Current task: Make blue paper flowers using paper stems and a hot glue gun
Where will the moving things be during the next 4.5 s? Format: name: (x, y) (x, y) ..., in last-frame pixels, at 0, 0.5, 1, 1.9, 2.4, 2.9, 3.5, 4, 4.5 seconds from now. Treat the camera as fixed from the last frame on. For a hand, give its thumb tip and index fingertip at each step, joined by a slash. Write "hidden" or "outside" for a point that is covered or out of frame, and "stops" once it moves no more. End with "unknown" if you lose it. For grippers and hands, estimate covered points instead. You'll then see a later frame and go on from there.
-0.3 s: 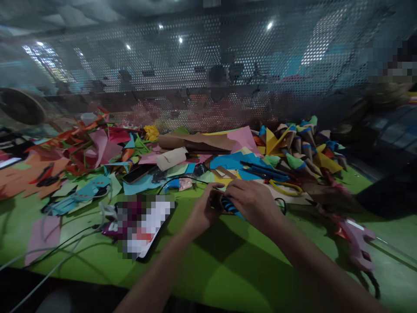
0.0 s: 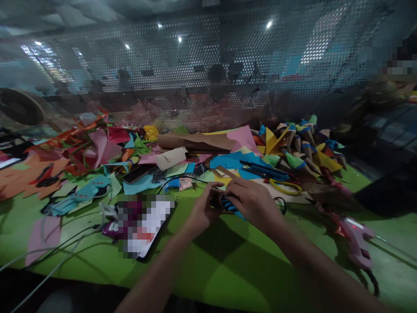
blue paper flower with brown stem: (227, 204) (226, 201) (223, 197) (226, 197) (228, 200) (229, 203) (229, 204) stops
pink hot glue gun: (354, 237) (354, 237) (354, 237) (352, 234) (350, 220) (283, 217) (267, 217) stops
left hand: (226, 211)/(224, 187) (223, 207)/(220, 187) (219, 203)/(218, 187) (220, 202)/(220, 186) (223, 206)/(223, 189) (223, 208)/(224, 192) (226, 213)/(226, 193) (232, 214)/(228, 197) (232, 214)/(228, 197)
right hand: (230, 194)/(228, 196) (231, 193)/(222, 190) (231, 192)/(223, 190) (342, 235)/(361, 245) (336, 230)/(336, 232) (280, 235)/(278, 234) (261, 228)/(266, 232) (257, 229)/(251, 216) (258, 227)/(255, 217)

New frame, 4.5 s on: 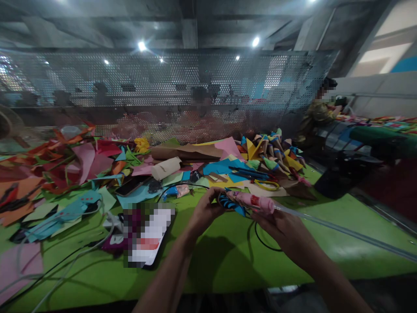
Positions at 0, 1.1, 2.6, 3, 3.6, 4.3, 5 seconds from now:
pink hot glue gun: (257, 203) (257, 202) (311, 207) (313, 220) (308, 216) stops
right hand: (253, 213)/(249, 208) (253, 210)/(251, 207) (306, 209)/(308, 219) (310, 215)/(322, 227) (234, 197)/(231, 198) (236, 195)/(236, 198) (231, 192)/(232, 197)

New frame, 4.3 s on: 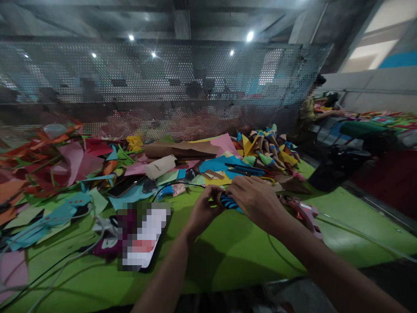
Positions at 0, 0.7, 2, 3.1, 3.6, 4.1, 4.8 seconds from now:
left hand: (229, 206)/(224, 195) (227, 207)/(223, 196) (230, 206)/(223, 196) (222, 201)/(216, 192) (220, 204)/(217, 192) stops
right hand: (232, 192)/(232, 195) (227, 189)/(228, 194) (223, 192)/(220, 192) (229, 188)/(221, 189) (225, 188)/(224, 189) stops

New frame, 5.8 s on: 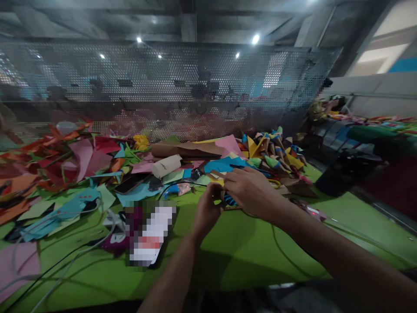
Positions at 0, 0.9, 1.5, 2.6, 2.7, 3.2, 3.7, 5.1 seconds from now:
blue paper flower with brown stem: (229, 199) (230, 195) (228, 190) (234, 202) stops
left hand: (224, 204)/(223, 193) (224, 201)/(220, 190) (224, 198)/(222, 185) (223, 204)/(229, 195) (224, 206)/(230, 195) (226, 205)/(231, 199) (225, 205)/(230, 200) (222, 204)/(227, 197)
right hand: (229, 190)/(228, 192) (231, 184)/(221, 179) (237, 194)/(230, 181) (236, 195)/(232, 195) (237, 192)/(232, 193) (237, 195)/(231, 196) (237, 195)/(235, 198) (236, 195)/(237, 200)

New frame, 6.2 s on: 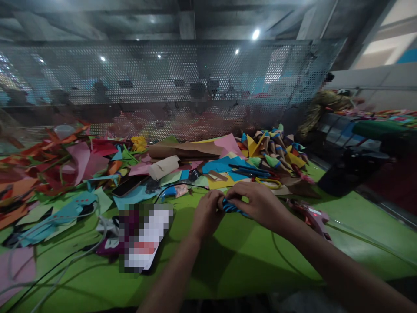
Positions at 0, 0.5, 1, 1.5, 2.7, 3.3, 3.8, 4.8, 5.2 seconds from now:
left hand: (221, 208)/(225, 200) (231, 211)/(228, 198) (227, 199)/(230, 202) stops
right hand: (232, 199)/(227, 201) (231, 198)/(231, 200) (230, 200)/(231, 201) (239, 200)/(233, 200) (235, 198)/(236, 201) (232, 200)/(229, 200) (232, 198)/(227, 199) (233, 195)/(232, 197) (232, 196)/(234, 198)

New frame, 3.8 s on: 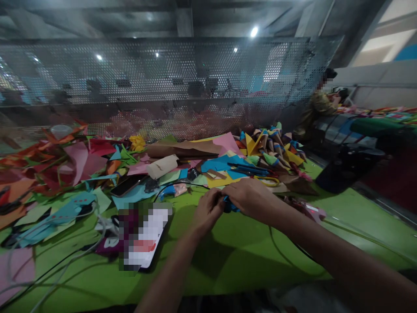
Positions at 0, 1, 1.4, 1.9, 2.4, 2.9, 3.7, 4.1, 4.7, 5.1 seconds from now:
right hand: (230, 196)/(226, 197) (232, 193)/(231, 195) (230, 194)/(232, 196) (229, 192)/(228, 193) (228, 191)/(222, 189) (226, 193)/(222, 192) (230, 188)/(226, 191) (230, 192)/(228, 194) stops

